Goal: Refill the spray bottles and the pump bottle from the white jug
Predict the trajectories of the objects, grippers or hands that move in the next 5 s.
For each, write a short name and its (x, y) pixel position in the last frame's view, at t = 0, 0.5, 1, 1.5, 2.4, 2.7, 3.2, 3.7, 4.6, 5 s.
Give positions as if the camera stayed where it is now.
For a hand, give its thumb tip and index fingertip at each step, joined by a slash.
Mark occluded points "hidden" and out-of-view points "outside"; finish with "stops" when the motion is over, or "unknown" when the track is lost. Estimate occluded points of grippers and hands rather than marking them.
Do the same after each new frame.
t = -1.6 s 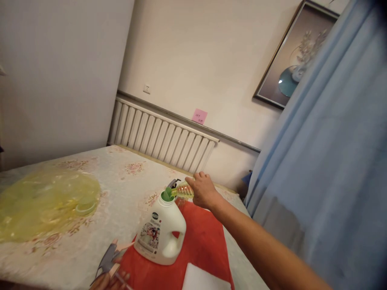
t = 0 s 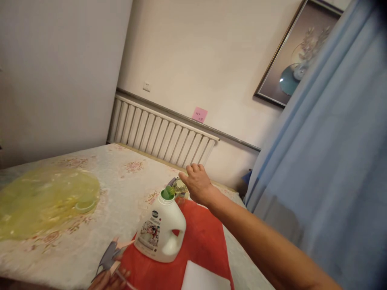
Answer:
clear yellow spray bottle body: (182, 191) (182, 192) (187, 201) (202, 257) (207, 283) outside outside outside outside outside
gray and pink trigger spray head: hidden hidden (100, 256) (138, 216) (199, 245) (200, 247) (202, 245) (201, 244) (207, 250) (205, 246)
right hand: (188, 186)/(183, 177) (189, 189)/(183, 178) (189, 213)/(189, 195) (201, 269)/(201, 246) outside/(204, 269) outside/(202, 261) outside/(197, 282) outside/(198, 285) outside/(202, 286) outside/(203, 286)

